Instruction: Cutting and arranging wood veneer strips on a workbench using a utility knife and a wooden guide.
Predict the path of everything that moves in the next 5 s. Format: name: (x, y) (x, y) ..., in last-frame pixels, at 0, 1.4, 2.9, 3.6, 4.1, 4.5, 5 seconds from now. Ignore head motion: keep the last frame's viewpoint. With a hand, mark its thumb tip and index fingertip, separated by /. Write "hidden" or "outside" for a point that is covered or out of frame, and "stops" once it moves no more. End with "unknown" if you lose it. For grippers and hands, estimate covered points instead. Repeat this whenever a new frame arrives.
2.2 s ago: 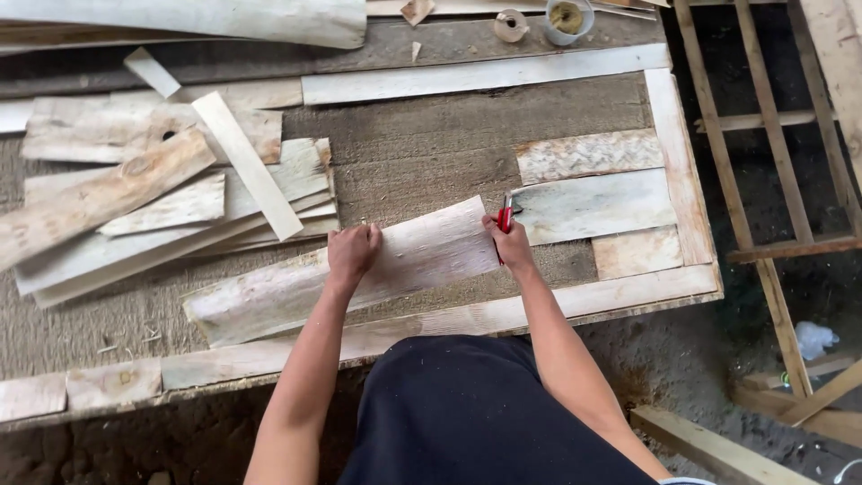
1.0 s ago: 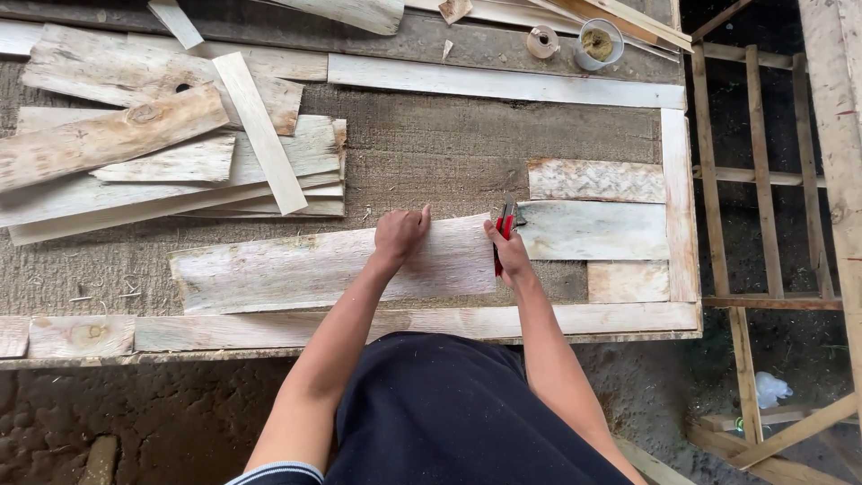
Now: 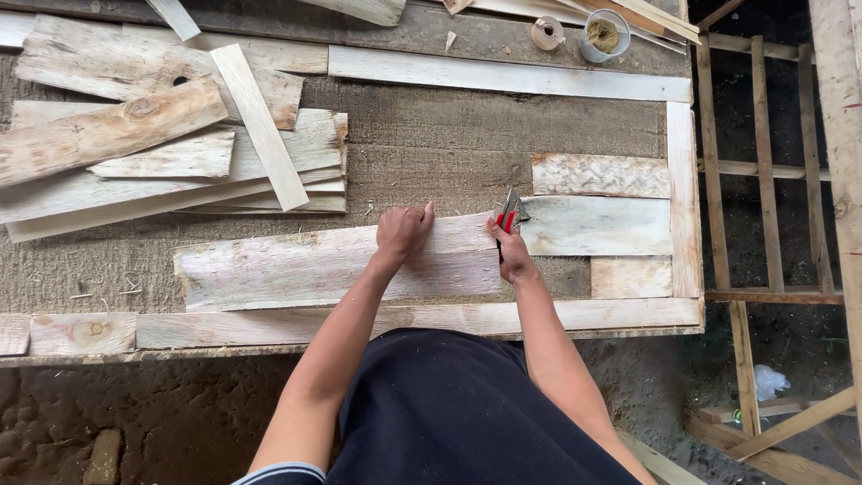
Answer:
red utility knife: (506, 221) (504, 243) (497, 237) (492, 231) (485, 234) stops
wide pinkish veneer strip: (337, 265) (335, 257) (332, 252) stops
left hand: (434, 210)/(420, 229) (431, 195)/(417, 212) (412, 264)/(428, 220) (409, 256)/(427, 219) (408, 258)/(426, 217) (415, 266)/(425, 214) (431, 281)/(425, 201)
right hand: (489, 219)/(489, 224) (485, 235)/(491, 249) (484, 229)/(487, 239) (477, 224)/(473, 228) (471, 223)/(464, 227) (471, 227)/(460, 232) (476, 221)/(466, 228)

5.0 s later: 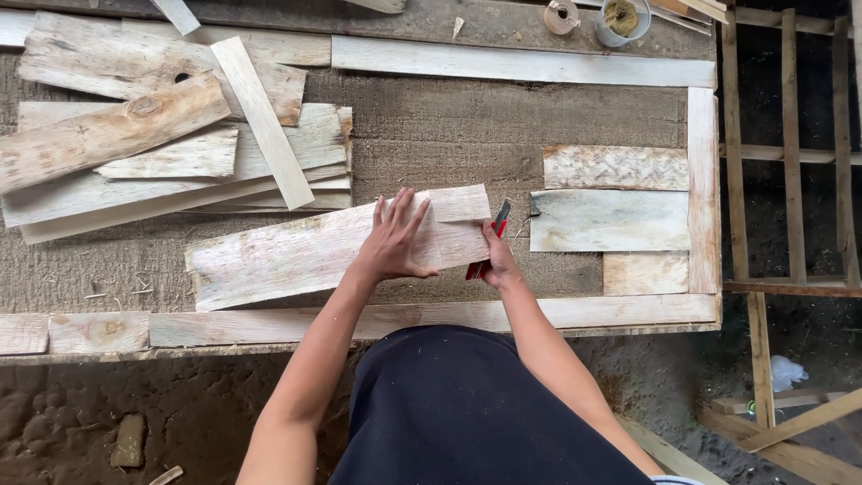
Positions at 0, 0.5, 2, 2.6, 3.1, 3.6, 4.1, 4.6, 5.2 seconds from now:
red utility knife: (493, 234) (437, 275) (481, 219) (466, 219) (491, 211) (487, 236) (478, 221) (487, 218) (499, 221)
wide pinkish veneer strip: (339, 249) (332, 248) (316, 252) (311, 272) (339, 271) (344, 278) (344, 279) (341, 272) (343, 267)
left hand: (436, 281)/(429, 199) (437, 279)/(428, 197) (435, 274)/(424, 198) (419, 243)/(444, 227) (407, 284)/(388, 227) (405, 294)/(396, 241) (403, 295)/(396, 243) (395, 295)/(394, 241) (394, 292)/(396, 239)
right hand: (482, 219)/(473, 225) (422, 256)/(427, 264) (462, 209)/(463, 214) (434, 213)/(444, 220) (469, 214)/(476, 207) (459, 241)/(474, 228) (450, 228)/(473, 218) (471, 222)/(480, 217) (482, 225)/(488, 225)

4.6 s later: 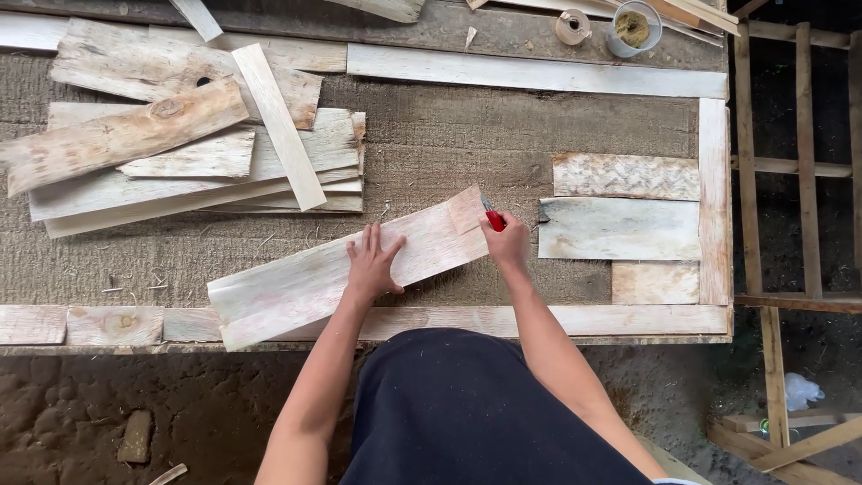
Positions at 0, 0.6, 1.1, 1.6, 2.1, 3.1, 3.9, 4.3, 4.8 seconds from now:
red utility knife: (496, 221) (507, 225) (510, 223) (517, 219) (472, 212) (452, 206) (451, 213) (456, 218) (460, 228)
wide pinkish veneer strip: (350, 271) (352, 266) (350, 267) (352, 266) (357, 252) stops
left hand: (402, 296)/(403, 242) (402, 293)/(405, 240) (405, 294)/(407, 239) (409, 291)/(410, 237) (401, 283)/(405, 229) (410, 272)/(404, 221) stops
right hand: (479, 224)/(489, 220) (490, 228)/(497, 229) (491, 224)/(500, 227) (492, 219)/(504, 216) (461, 218)/(461, 229) (446, 217)/(454, 225) (443, 225)/(451, 228) (451, 233)/(458, 241) (457, 242)/(463, 250)

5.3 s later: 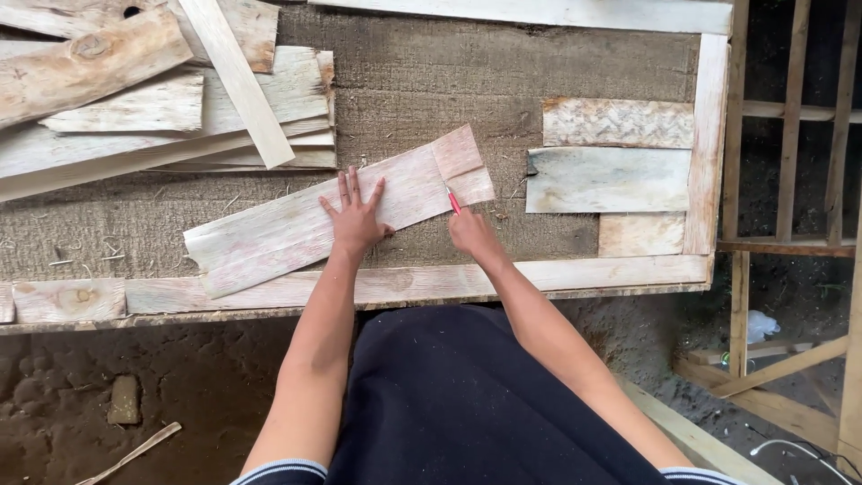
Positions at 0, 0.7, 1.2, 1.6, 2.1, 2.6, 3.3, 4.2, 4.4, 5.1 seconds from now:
red utility knife: (455, 205) (464, 226) (464, 208) (443, 165) (441, 165) (441, 163) (442, 170) (455, 202) (455, 195) (441, 162)
right hand: (449, 222)/(456, 230) (462, 244)/(466, 251) (462, 224)/(465, 232) (441, 180)/(447, 187) (438, 177)/(444, 187) (435, 177)/(444, 185) (436, 186)/(443, 197) (454, 217)/(461, 226) (455, 209)/(460, 218) (439, 173)/(446, 185)

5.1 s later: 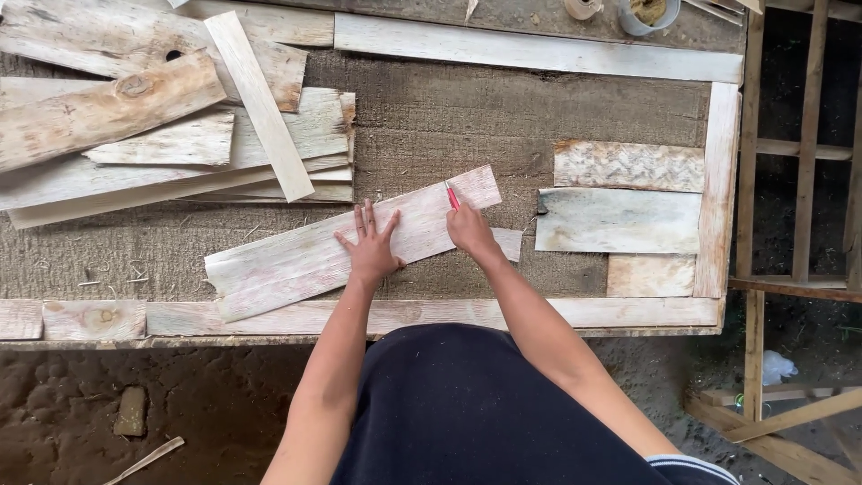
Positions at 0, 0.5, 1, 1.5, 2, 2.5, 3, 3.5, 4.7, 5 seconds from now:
red utility knife: (453, 201) (453, 200) (465, 238) (530, 238) (521, 236) (504, 248) (531, 247) (529, 246) (488, 268) (502, 261)
wide pinkish veneer strip: (347, 248) (348, 247) (347, 250) (348, 258) (342, 269) (343, 278) (336, 270) (337, 277) (342, 282) (367, 259)
small narrow veneer offcut: (504, 244) (504, 244) (504, 244) (504, 244) (504, 244) (504, 244) (504, 237) (505, 232) outside outside
small wide veneer offcut: hidden hidden hidden hidden hidden (481, 237) (496, 244) (491, 250) outside outside
left hand: (405, 265)/(399, 212) (406, 265)/(398, 212) (408, 269)/(401, 212) (409, 285)/(397, 213) (411, 244)/(403, 218) (460, 226)/(462, 224) (448, 229)/(454, 217) (420, 249)/(425, 229) (382, 257)/(387, 242) (403, 239)/(403, 217)
right hand: (450, 212)/(457, 221) (448, 214)/(454, 223) (462, 252)/(466, 261) (507, 222)/(512, 226) (501, 225)/(506, 231) (492, 230)/(488, 236) (502, 244)/(520, 245) (501, 256)/(526, 246) (466, 279)/(471, 273) (481, 261)/(484, 257)

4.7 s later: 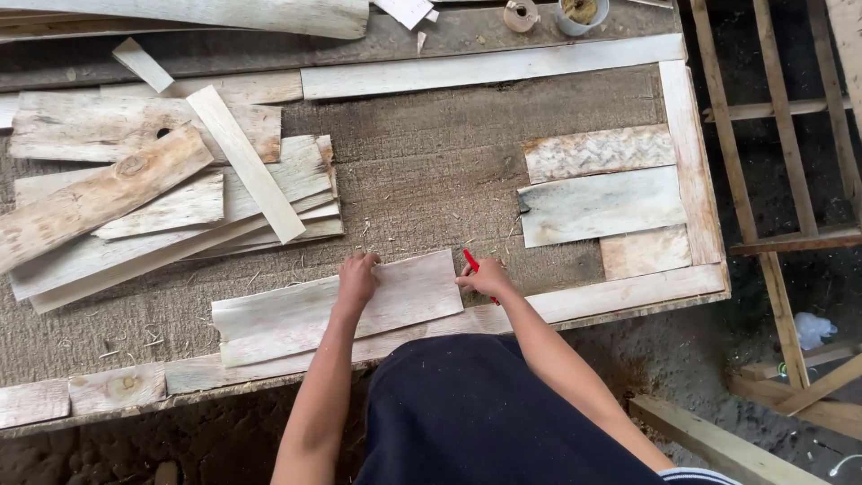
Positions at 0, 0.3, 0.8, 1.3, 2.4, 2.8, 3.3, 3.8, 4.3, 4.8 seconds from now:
red utility knife: (477, 269) (490, 261) (507, 252) (532, 237) (518, 251) (490, 243) (422, 230) (403, 235) (400, 234) (418, 274)
wide pinkish veneer strip: (339, 309) (359, 282) (375, 279) (383, 250) stops
left hand: (375, 280)/(378, 264) (391, 257)/(387, 236) (344, 261)/(343, 244) (360, 246)/(359, 244) (383, 290)/(385, 285) (392, 275)/(384, 256) (403, 272)/(385, 229) (404, 272)/(376, 229) stops
right hand: (458, 284)/(462, 278) (470, 265)/(472, 261) (487, 256)/(490, 249) (509, 226)/(514, 229) (510, 242)/(508, 242) (479, 248)/(482, 246) (415, 248)/(426, 248) (400, 250)/(409, 250) (397, 247)/(405, 250) (417, 295)/(425, 300)

